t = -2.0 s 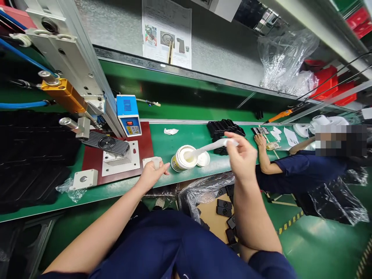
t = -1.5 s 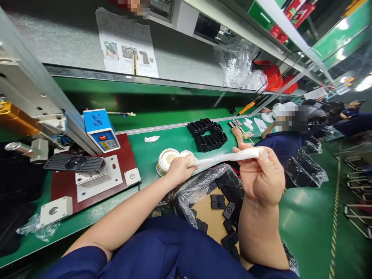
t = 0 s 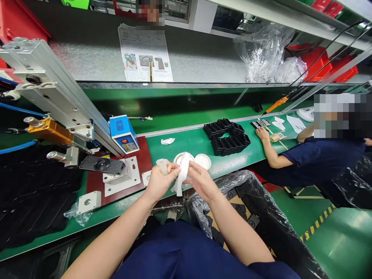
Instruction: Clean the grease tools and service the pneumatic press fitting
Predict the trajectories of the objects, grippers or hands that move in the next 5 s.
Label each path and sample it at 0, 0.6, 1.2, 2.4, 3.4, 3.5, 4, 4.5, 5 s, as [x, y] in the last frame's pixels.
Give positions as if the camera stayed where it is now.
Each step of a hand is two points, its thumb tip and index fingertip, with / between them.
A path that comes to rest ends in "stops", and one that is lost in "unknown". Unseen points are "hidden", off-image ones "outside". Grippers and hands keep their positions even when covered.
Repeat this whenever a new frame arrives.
clear plastic syringe barrel: [163, 167] [143, 177] [135, 181] [156, 165] [157, 167] [158, 168] [153, 163] [138, 176] [58, 219]
long white plastic strip: [183, 172] [189, 147] [182, 147] [182, 147] [182, 147] [182, 147] [182, 147] [182, 147] hidden
crumpled white tissue: [167, 141] [167, 141] [168, 136] [154, 158] [159, 155] [146, 157] [162, 163] [149, 163] [28, 157]
left hand: [181, 170]/[167, 174] [156, 176]/[155, 180] [146, 176]/[147, 181] [154, 166]/[155, 166] [158, 167]/[159, 171] [159, 169]/[159, 174] [151, 165]/[153, 167] [137, 180]/[141, 181] [65, 212]/[69, 211]
right hand: [191, 165]/[186, 162] [190, 137]/[193, 138] [166, 137]/[166, 136] [156, 162]/[156, 164] [166, 154]/[163, 150] [155, 163]/[152, 160] [166, 164]/[167, 166] [156, 165]/[153, 164] [64, 159]/[41, 157]

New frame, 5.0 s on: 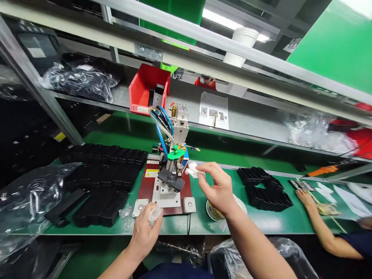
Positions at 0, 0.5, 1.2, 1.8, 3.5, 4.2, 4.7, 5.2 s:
clear plastic syringe barrel: [154, 215] [141, 207] [138, 198] [139, 197] [136, 201] [146, 202] [148, 201] [150, 199]
crumpled white tissue: [192, 170] [177, 166] [176, 165] [183, 169] hidden [196, 170] [188, 170] [204, 179]
left hand: [160, 212]/[159, 212] [146, 204]/[146, 207] [143, 197]/[142, 199] [144, 195]/[143, 198] [141, 200]/[140, 202] [153, 199]/[152, 202] [156, 198]/[155, 201] [161, 190]/[157, 192]
right hand: [200, 175]/[195, 171] [183, 170]/[180, 174] [181, 165]/[183, 171] [181, 162]/[183, 166] unknown

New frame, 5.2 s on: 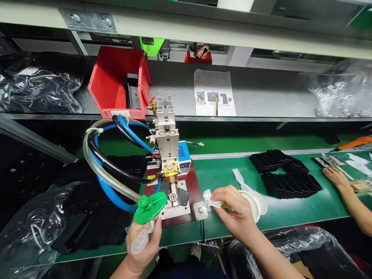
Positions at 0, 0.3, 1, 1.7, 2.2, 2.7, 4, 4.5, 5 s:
clear plastic syringe barrel: [141, 241] [143, 244] [155, 256] [137, 271] outside [140, 236] [132, 220] [127, 224] [126, 225]
crumpled white tissue: [210, 200] [204, 201] [186, 239] [165, 246] [152, 251] [161, 220] [154, 209] [152, 212] [151, 213]
cream and black tweezers: [217, 105] [217, 105] [217, 105] [218, 103] [245, 97] [249, 195] [243, 215] [226, 191] [204, 196]
left hand: [157, 220]/[150, 227] [159, 219]/[151, 225] [180, 240]/[172, 252] unknown
right hand: [216, 202]/[212, 201] [214, 201]/[206, 193] [196, 241]/[194, 219] [220, 108]/[222, 108] [240, 104]/[236, 103] [252, 210]/[265, 211] [250, 267]/[239, 223] [213, 205]/[210, 198] [170, 213]/[163, 222]

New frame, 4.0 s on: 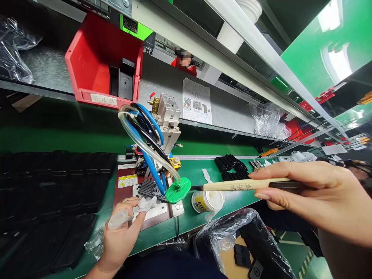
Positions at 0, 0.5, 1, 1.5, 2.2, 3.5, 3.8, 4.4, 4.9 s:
clear plastic syringe barrel: [120, 219] [116, 224] [115, 226] [115, 226] [113, 226] [115, 225] [115, 224] [118, 226] [124, 222]
crumpled white tissue: [146, 205] [145, 208] [143, 208] [144, 207] [143, 207] [143, 209] [143, 209] [151, 209] [155, 212]
cream and black tweezers: [244, 185] [233, 177] [226, 182] [219, 179] [221, 183] [215, 167] [217, 165] [229, 160] [213, 268]
left hand: [142, 210]/[131, 216] [139, 214]/[130, 221] [138, 214]/[128, 222] [138, 214]/[128, 223] [137, 214]/[127, 222] [138, 215]/[128, 223] [139, 214]/[129, 221] [145, 215]/[134, 222] [154, 215]/[135, 220]
right hand: [261, 203]/[253, 183] [241, 175]/[240, 170] [221, 180]/[222, 184] [210, 183]/[213, 186] [218, 193]/[216, 190] [217, 174]/[213, 168] [217, 171]/[212, 167] [240, 149]/[235, 151] outside

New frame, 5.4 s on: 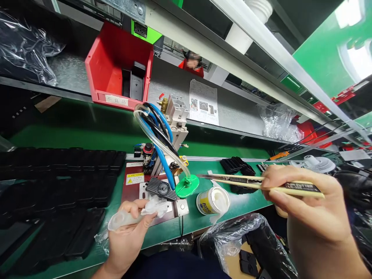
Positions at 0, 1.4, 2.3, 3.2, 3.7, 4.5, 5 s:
clear plastic syringe barrel: [123, 220] [121, 214] [127, 210] [137, 204] [141, 202] [131, 206] [131, 207]
crumpled white tissue: [155, 207] [151, 201] [155, 200] [164, 200] [170, 207] [156, 210] [163, 209]
cream and black tweezers: [259, 183] [220, 170] [232, 169] [220, 221] [225, 225] [258, 197] [250, 189]
left hand: [152, 210]/[137, 217] [146, 207]/[132, 213] [150, 205]/[139, 210] [162, 201]/[146, 206] [168, 205]/[152, 208] [155, 202]/[143, 209] [155, 203]/[141, 210]
right hand: [269, 189]/[269, 187] [215, 171]/[217, 182] [242, 160]/[235, 169] [242, 232]/[227, 227] [248, 237]/[232, 240] [264, 200]/[260, 201] [252, 188]/[245, 195]

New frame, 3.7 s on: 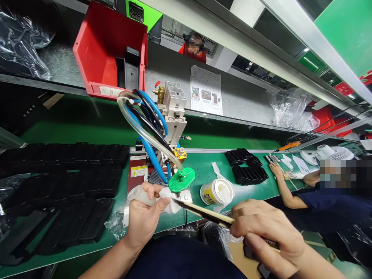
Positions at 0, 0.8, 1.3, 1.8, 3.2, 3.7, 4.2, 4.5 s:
clear plastic syringe barrel: [139, 195] [131, 198] [132, 199] [132, 199] [134, 201] [136, 200] stops
crumpled white tissue: [169, 200] [157, 202] [164, 201] [165, 200] [165, 201] [166, 200] stops
cream and black tweezers: [224, 221] [262, 193] [252, 184] [253, 182] [251, 171] [253, 189] [253, 185] [255, 171]
left hand: [167, 198]/[151, 201] [156, 195]/[144, 201] [156, 196]/[142, 202] [158, 197]/[145, 204] [160, 197]/[147, 204] [161, 196]/[150, 203] [161, 195]/[151, 202] [165, 197]/[150, 203]
right hand: [249, 235]/[231, 237] [270, 196]/[264, 198] [255, 183]/[246, 191] [257, 181]/[250, 190] [256, 169]/[248, 180] [254, 187]/[248, 193] [254, 185]/[249, 189] [274, 163]/[263, 173]

